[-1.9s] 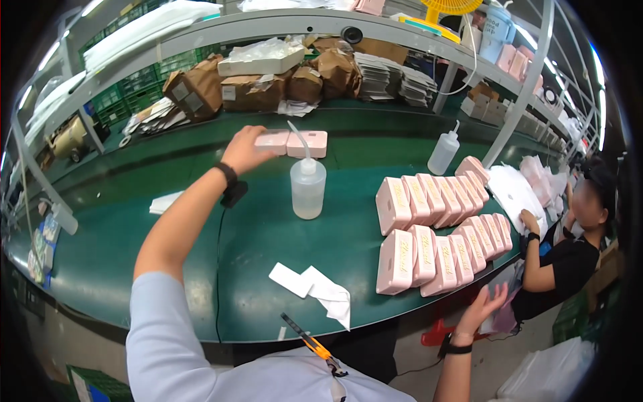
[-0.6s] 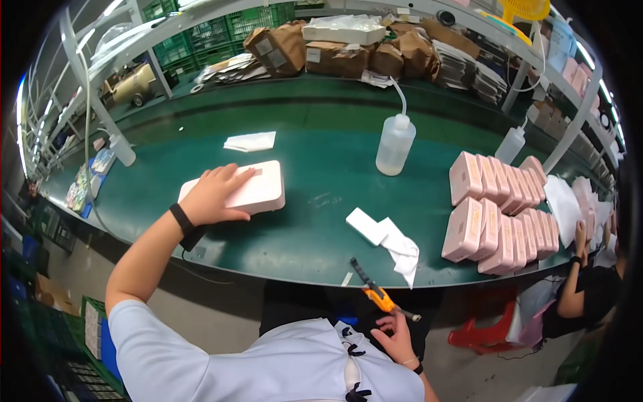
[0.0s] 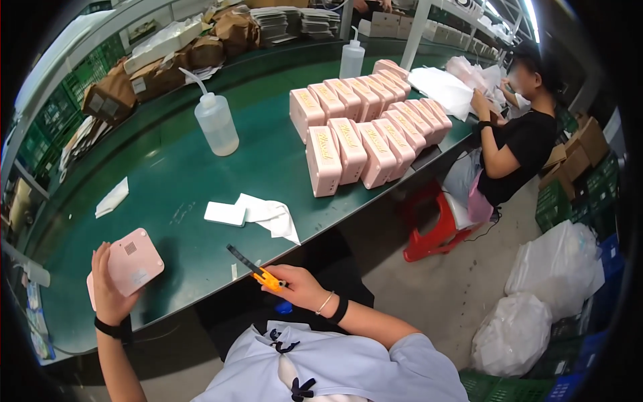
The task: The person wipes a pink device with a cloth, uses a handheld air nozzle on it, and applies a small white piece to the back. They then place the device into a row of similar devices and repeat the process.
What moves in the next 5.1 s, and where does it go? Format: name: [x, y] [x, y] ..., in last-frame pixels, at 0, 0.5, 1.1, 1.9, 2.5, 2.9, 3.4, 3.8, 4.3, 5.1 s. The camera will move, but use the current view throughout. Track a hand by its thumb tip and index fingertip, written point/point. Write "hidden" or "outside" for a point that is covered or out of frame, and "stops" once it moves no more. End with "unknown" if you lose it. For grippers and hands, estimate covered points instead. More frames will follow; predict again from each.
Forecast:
pink record-player-shaped device: [133, 261] [131, 332] [151, 390] [165, 388] [164, 391] [164, 389] [188, 293] [249, 197] [255, 236] [236, 181]
orange air blow gun: [268, 279] [314, 215] [215, 347] [191, 344] [205, 352] [216, 353] [301, 255] [376, 244] [349, 200] [341, 214]
left hand: [137, 289]/[108, 248] [148, 346]/[99, 343] [179, 399]/[130, 395] outside/[144, 388] [171, 400]/[161, 396] [187, 400]/[144, 396] [147, 298]/[187, 284] [215, 195]/[262, 192] [214, 226]/[262, 229] [212, 168]/[223, 162]
right hand: [266, 288]/[263, 273] [320, 229]/[311, 199] [257, 341]/[251, 325] [234, 340]/[232, 320] [244, 347]/[241, 328] [257, 348]/[253, 330] [298, 280]/[289, 255] [355, 258]/[356, 256] [312, 231]/[319, 198] [314, 229]/[312, 213]

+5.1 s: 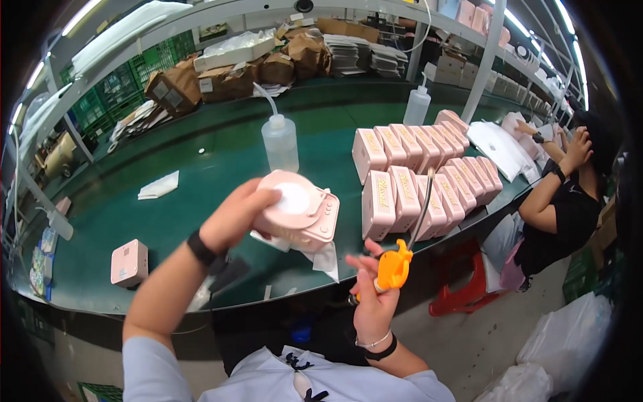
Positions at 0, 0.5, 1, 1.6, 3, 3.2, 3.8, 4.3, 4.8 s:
pink record-player-shaped device: [296, 210] [344, 162] [341, 157] stops
pink record-player-shaped device: [129, 263] [129, 263] [129, 263] [133, 260] [166, 399] [170, 397] [166, 399] [155, 400] [146, 337]
orange air blow gun: [393, 268] [402, 292] [390, 291] [283, 318] [227, 349] [226, 360] [235, 350] [241, 372] [288, 321]
left hand: [275, 191]/[285, 186] [350, 131]/[339, 149] [273, 262]/[265, 226] [152, 271]/[106, 258] outside/[170, 383] outside/[169, 388] outside/[166, 383] outside/[154, 400] [168, 371]/[102, 325]
right hand: [360, 273]/[362, 257] [375, 295]/[373, 289] [359, 302]/[359, 295] [278, 338]/[281, 317] [235, 358]/[244, 339] [231, 363]/[240, 345] [242, 361]/[251, 341] [245, 372]/[252, 354] [289, 345]/[281, 325]

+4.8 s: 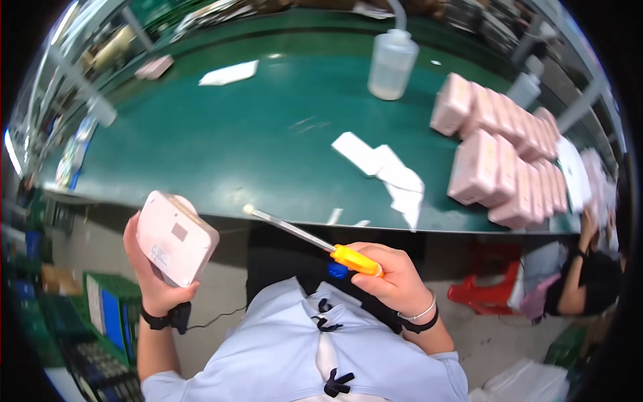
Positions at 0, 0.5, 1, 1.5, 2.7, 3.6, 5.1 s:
pink record-player-shaped device: [177, 238] [438, 120] [450, 120] [447, 123] [458, 154] [457, 159] [457, 159]
pink record-player-shaped device: [156, 67] [156, 67] [156, 67] [156, 67] [156, 67] [221, 46] [152, 105]
orange air blow gun: [356, 260] [449, 282] [461, 264] [465, 267] [460, 265] [467, 252] [442, 226]
white wiping cloth: [229, 73] [229, 73] [229, 73] [229, 73] [229, 73] [229, 73] [245, 114]
left hand: [192, 283]/[125, 217] [421, 114]/[407, 95] [401, 120]/[444, 120] [411, 131]/[433, 129] [437, 209]/[452, 128] [230, 40]/[234, 49] [229, 97]/[238, 91]
right hand: [348, 289]/[345, 261] [442, 289]/[427, 285] [456, 270]/[438, 261] [459, 271]/[443, 275] [454, 271]/[436, 265] [452, 256]/[440, 240] [418, 233]/[419, 211]

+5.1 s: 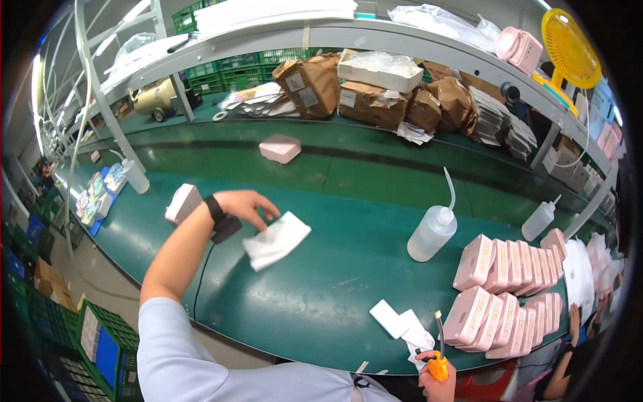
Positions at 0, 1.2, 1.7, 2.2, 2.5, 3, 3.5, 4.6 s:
pink record-player-shaped device: [280, 149] [242, 311] [210, 387] [180, 370] [179, 372] [212, 375] [235, 364] [383, 289]
orange air blow gun: [438, 367] [374, 390] outside outside outside outside [368, 398] outside
white wiping cloth: [276, 240] [286, 259] stops
left hand: [264, 226]/[272, 219] [258, 333]/[209, 306] [228, 401]/[186, 398] [160, 387]/[186, 358] [168, 393]/[175, 361] outside/[179, 352] outside/[217, 340] [351, 312]/[392, 304]
right hand: [419, 372]/[422, 355] [365, 398]/[384, 383] outside outside/[331, 398] outside/[324, 399] outside outside/[390, 397] outside

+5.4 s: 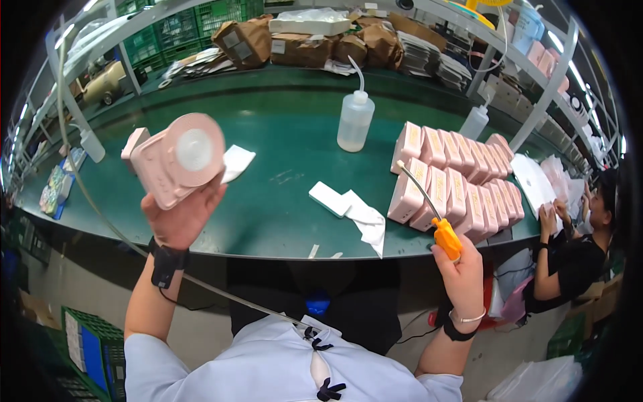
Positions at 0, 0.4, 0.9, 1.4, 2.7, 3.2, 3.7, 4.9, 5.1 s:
pink record-player-shaped device: [179, 159] [179, 193] [109, 193] [47, 248] [374, 257] [480, 250] [528, 211] [515, 201] [515, 199]
orange air blow gun: [447, 239] [493, 268] [591, 181] [234, 264] [228, 272] [228, 272] [228, 272] hidden hidden
left hand: [153, 196]/[198, 149] [149, 230]/[190, 178] [98, 242]/[109, 177] [49, 299]/[49, 226] [345, 296]/[324, 196] [424, 286]/[452, 207] [409, 242]/[397, 181] [472, 238]/[489, 184] [470, 235]/[485, 184]
right hand: [439, 246]/[445, 245] [483, 273]/[488, 272] [588, 174]/[578, 174] [218, 275]/[217, 266] [394, 292]/[384, 266] [483, 287]/[493, 257] [529, 217]/[536, 210] [514, 207]/[516, 209] [515, 205]/[515, 206]

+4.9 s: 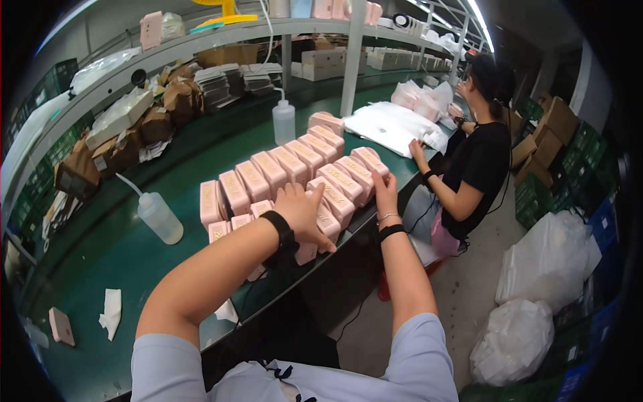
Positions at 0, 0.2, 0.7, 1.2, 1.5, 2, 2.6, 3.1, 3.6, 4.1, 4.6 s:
pink record-player-shaped device: [211, 203] [211, 203] [211, 203] [211, 203] [211, 203] [211, 203] [211, 203] [211, 203] [211, 207] [221, 192] [216, 182]
pink record-player-shaped device: [370, 166] [367, 165] [370, 161] [384, 146] stops
bunch of pink devices with gold lettering: [340, 190] [339, 190] [346, 179] [361, 165] stops
bunch of pink devices with gold lettering: [295, 163] [295, 163] [295, 163] [295, 163] [295, 163] [306, 156] [302, 144] [293, 144] stops
bunch of pink devices with gold lettering: [243, 187] [243, 187] [243, 187] [243, 187] [243, 187] [243, 187] [243, 187] [243, 187] [244, 188] [246, 175] [243, 169]
left hand: [326, 248]/[317, 183] [325, 245]/[316, 183] [337, 221]/[327, 164] [356, 203]/[344, 152] [311, 190]/[310, 145] [299, 193]/[294, 149] [296, 178]/[287, 137] [275, 166]/[267, 133] [225, 224]/[225, 179] [239, 196]/[227, 168] [225, 193]/[212, 165]
right hand: [373, 172]/[381, 169] [371, 170]/[376, 167] [377, 164]/[379, 160] [390, 146]/[401, 145] [383, 145]/[395, 133] [319, 177]/[325, 140] [308, 165]/[318, 134] [295, 163]/[302, 135] [267, 201]/[263, 157] [262, 185]/[262, 157] [278, 193]/[279, 168]

